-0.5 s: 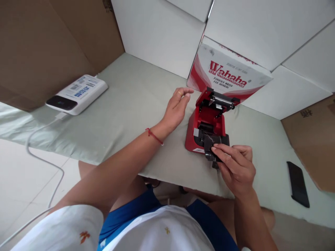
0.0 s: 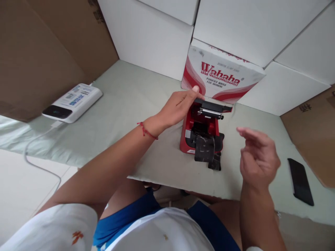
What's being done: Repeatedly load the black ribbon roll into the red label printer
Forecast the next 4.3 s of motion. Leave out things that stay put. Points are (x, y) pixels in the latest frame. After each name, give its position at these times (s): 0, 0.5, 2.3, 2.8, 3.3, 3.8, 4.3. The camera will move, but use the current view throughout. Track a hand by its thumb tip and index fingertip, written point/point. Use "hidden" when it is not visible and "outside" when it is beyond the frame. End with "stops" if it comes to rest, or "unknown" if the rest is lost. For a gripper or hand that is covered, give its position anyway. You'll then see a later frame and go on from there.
black ribbon roll: (204, 138) hidden hidden (223, 166) stops
black ribbon roll: (215, 163) (215, 163) (215, 163) (215, 163) (218, 158) (211, 134) (205, 133)
left hand: (202, 83)/(204, 105) (187, 122)/(200, 128) (174, 126)/(174, 126) (175, 128)/(176, 127) (176, 127)/(178, 127) (177, 127)/(179, 127) (199, 158)/(208, 148)
right hand: (237, 144)/(238, 127) (226, 134)/(208, 129) unknown

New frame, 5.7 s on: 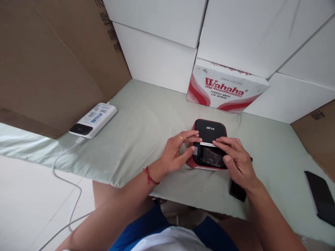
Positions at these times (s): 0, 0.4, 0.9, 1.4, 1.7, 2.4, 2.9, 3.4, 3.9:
black ribbon roll: (238, 188) (238, 188) (238, 188) (238, 188) (238, 188) (241, 161) (211, 138) (210, 147) (206, 150)
black ribbon roll: (212, 156) (210, 157) (208, 140) (245, 152) (221, 177) stops
left hand: (195, 149)/(200, 132) (196, 148)/(189, 115) (196, 148)/(190, 115) (195, 148)/(191, 114) (194, 148)/(192, 114) (195, 147)/(192, 114) (195, 147)/(192, 114) (196, 147)/(193, 114) (192, 122)/(192, 105)
right hand: (224, 156)/(212, 142) (213, 162)/(210, 154) (228, 135)/(224, 130) (280, 139)/(284, 133) (240, 182)/(229, 174) (242, 161)/(239, 159) (211, 136)/(205, 137) (206, 137)/(201, 139) (221, 169)/(216, 155)

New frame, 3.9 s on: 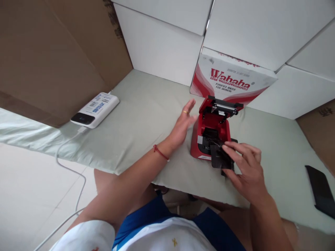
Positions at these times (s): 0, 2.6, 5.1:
black ribbon roll: (214, 141) (243, 172) (243, 172)
black ribbon roll: (225, 172) (225, 172) (243, 157)
left hand: (198, 114)/(197, 97) (201, 139)/(199, 110) unknown
right hand: (225, 162)/(223, 147) (237, 171)/(253, 145) (238, 150)/(234, 146)

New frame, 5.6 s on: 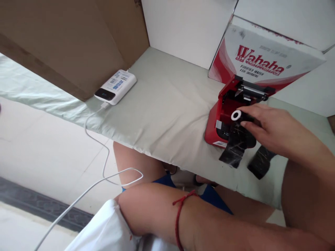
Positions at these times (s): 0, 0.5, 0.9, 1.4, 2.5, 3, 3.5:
black ribbon roll: (241, 121) (235, 122) (230, 124) (234, 127) (240, 127) (254, 130) (269, 133)

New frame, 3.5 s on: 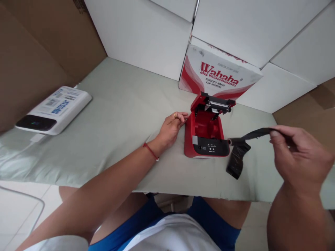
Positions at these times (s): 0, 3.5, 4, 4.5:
black ribbon roll: (238, 155) (238, 155) (218, 150) (222, 134)
black ribbon roll: (237, 142) (226, 163) stops
left hand: (184, 121)/(182, 123) (190, 144)/(194, 119) (191, 139)/(182, 108) (190, 140)/(181, 105)
right hand: (270, 135)/(266, 130) (222, 140)/(219, 143) (216, 150)/(205, 142) (217, 128)/(214, 133)

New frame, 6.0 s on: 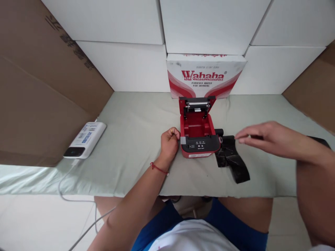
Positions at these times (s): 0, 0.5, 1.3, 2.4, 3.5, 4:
black ribbon roll: (219, 135) (222, 128) (230, 165) (199, 138) (199, 136) (201, 143)
left hand: (178, 138)/(178, 138) (178, 138)/(179, 138) (173, 151)/(171, 144) (201, 159)/(208, 152) (175, 140)/(185, 131) (183, 139)/(175, 114)
right hand: (237, 145)/(232, 135) (221, 129)/(217, 124) (226, 156)/(221, 142) (203, 109)/(194, 106) unknown

